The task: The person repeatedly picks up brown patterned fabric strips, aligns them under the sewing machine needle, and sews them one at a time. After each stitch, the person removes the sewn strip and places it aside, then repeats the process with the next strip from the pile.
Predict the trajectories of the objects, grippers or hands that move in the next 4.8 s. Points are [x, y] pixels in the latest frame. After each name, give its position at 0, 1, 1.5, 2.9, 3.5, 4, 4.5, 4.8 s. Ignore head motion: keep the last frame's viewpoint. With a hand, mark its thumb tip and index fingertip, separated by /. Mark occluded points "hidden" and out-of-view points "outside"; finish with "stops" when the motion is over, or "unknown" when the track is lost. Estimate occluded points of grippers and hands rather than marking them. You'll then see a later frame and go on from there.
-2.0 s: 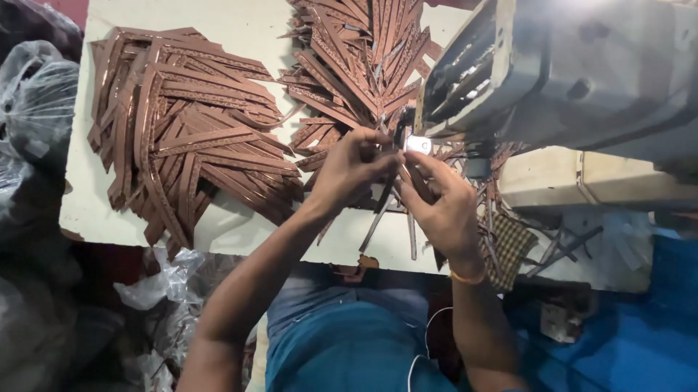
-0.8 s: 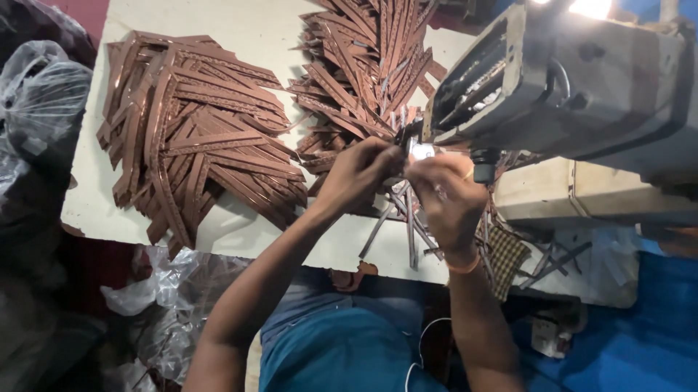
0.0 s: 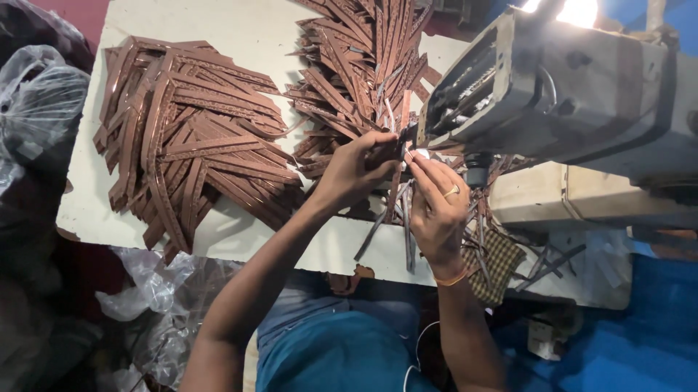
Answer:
brown V-shaped patterned strip: [401, 156] [401, 150] [394, 162] [405, 162] [381, 147] [373, 145] stops
left hand: [396, 165]/[398, 139] [385, 158]/[386, 154] [396, 184]/[396, 161] [401, 172]/[413, 144] [357, 159]/[376, 143] [349, 211]/[350, 186] [389, 203]/[392, 198] [310, 179]/[315, 173]
right hand: [419, 184]/[411, 161] [418, 186]/[406, 168] [431, 174]/[420, 149] unknown

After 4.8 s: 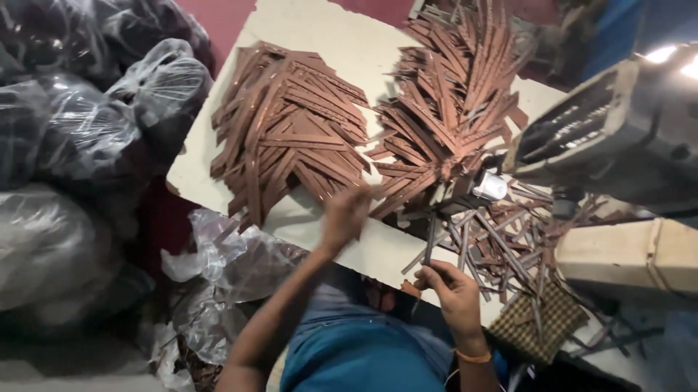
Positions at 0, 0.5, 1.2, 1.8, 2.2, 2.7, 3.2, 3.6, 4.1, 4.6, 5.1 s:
brown V-shaped patterned strip: [284, 71] [267, 80] [427, 248] [434, 256] [429, 243] [437, 256] [442, 274] [442, 277] stops
thin gray strip: [426, 259] [423, 254] [427, 241] [427, 246] [416, 259] [435, 280] [447, 259] stops
left hand: [371, 192]/[376, 188] [265, 107]/[251, 98] [413, 255]/[423, 244] [427, 259]/[426, 245] [421, 241]/[422, 236] [426, 256]/[429, 249] [429, 283]/[435, 272] [429, 286]/[434, 271] [429, 287]/[434, 272] [429, 282]/[427, 276] [432, 291]/[428, 280]
right hand: [426, 272]/[421, 265] [426, 269]/[424, 260] [421, 269]/[421, 258] [426, 274]/[423, 257] [413, 284]/[413, 273] [440, 295]/[436, 276] [448, 269]/[448, 259] [445, 268]/[449, 259] [447, 264]/[452, 257] [453, 256]/[464, 250] [456, 255]/[468, 251]

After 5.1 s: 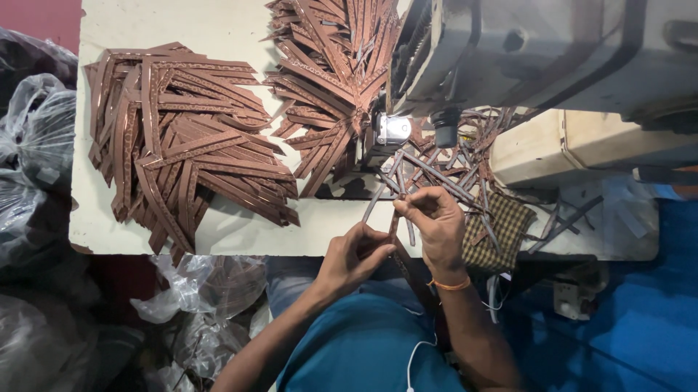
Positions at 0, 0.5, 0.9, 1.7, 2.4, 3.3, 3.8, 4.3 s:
brown V-shaped patterned strip: [394, 238] [382, 219] [388, 197] [378, 154] [380, 144] [378, 130] [379, 131] [375, 126]
thin gray strip: [396, 216] [383, 195] [395, 178] hidden hidden hidden hidden hidden
left hand: [390, 250]/[384, 241] [377, 222]/[371, 212] [386, 201]/[377, 188] [380, 146]/[370, 140] [370, 143]/[372, 134] [377, 139]/[374, 109] [375, 139]/[365, 108] [352, 112]/[353, 100]
right hand: [403, 206]/[412, 199] [387, 231]/[383, 220] [389, 215]/[399, 183] [381, 167]/[385, 137] [380, 169]/[378, 151] [398, 160]/[388, 137] [399, 163]/[391, 138] [375, 178]/[381, 152]

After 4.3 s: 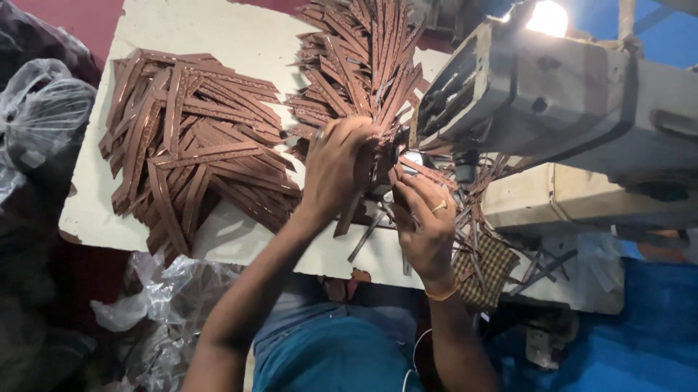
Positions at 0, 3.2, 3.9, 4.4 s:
brown V-shaped patterned strip: [395, 156] [378, 152] [347, 151] [361, 137]
left hand: [376, 141]/[378, 131] [357, 169]/[348, 151] [334, 185]/[341, 164] [335, 179]/[351, 157]
right hand: [388, 204]/[397, 180] [638, 203]/[636, 214] outside unknown

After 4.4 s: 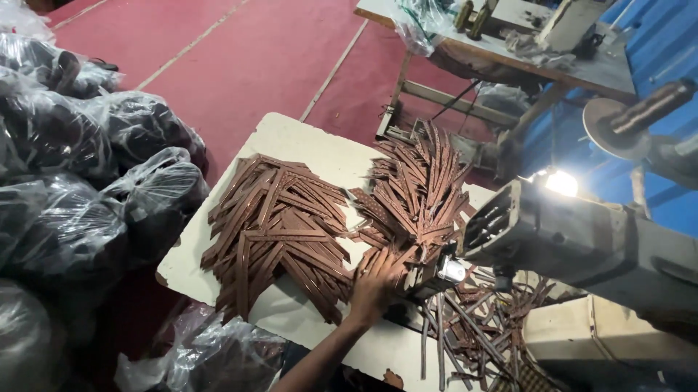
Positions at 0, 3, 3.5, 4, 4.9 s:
brown V-shaped patterned strip: [417, 253] hidden [410, 282] [419, 273] [418, 281]

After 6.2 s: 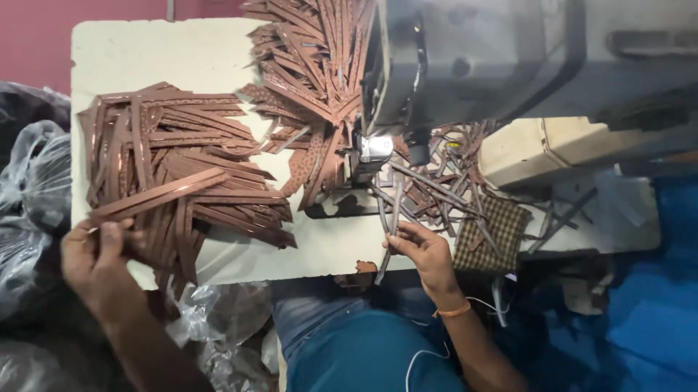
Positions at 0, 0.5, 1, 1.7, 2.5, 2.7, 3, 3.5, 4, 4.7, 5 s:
brown V-shaped patterned strip: [104, 217] [372, 228] [369, 222] [365, 219] [384, 242] [385, 241] [383, 241] stops
thin gray strip: [390, 235] [376, 232] [371, 226] [373, 240] [390, 222] [389, 219] [387, 221] [386, 221] stops
left hand: [113, 223]/[106, 218] [365, 229]/[369, 216] [365, 225]/[370, 218] [364, 223]/[369, 216] [382, 250]/[384, 236] [383, 252]/[383, 236] [383, 255]/[382, 234] [382, 260]/[383, 235] [376, 249]/[377, 245] [384, 256]/[379, 249] [379, 251]/[374, 244]
right hand: [394, 239]/[391, 225] [382, 245]/[375, 229] [380, 250]/[375, 235] [387, 271]/[376, 254] [389, 233]/[385, 227] [391, 227]/[384, 223] [391, 227]/[386, 220] [389, 229]/[384, 219] [390, 220]/[396, 204] [391, 218]/[402, 206] [388, 217]/[395, 202]

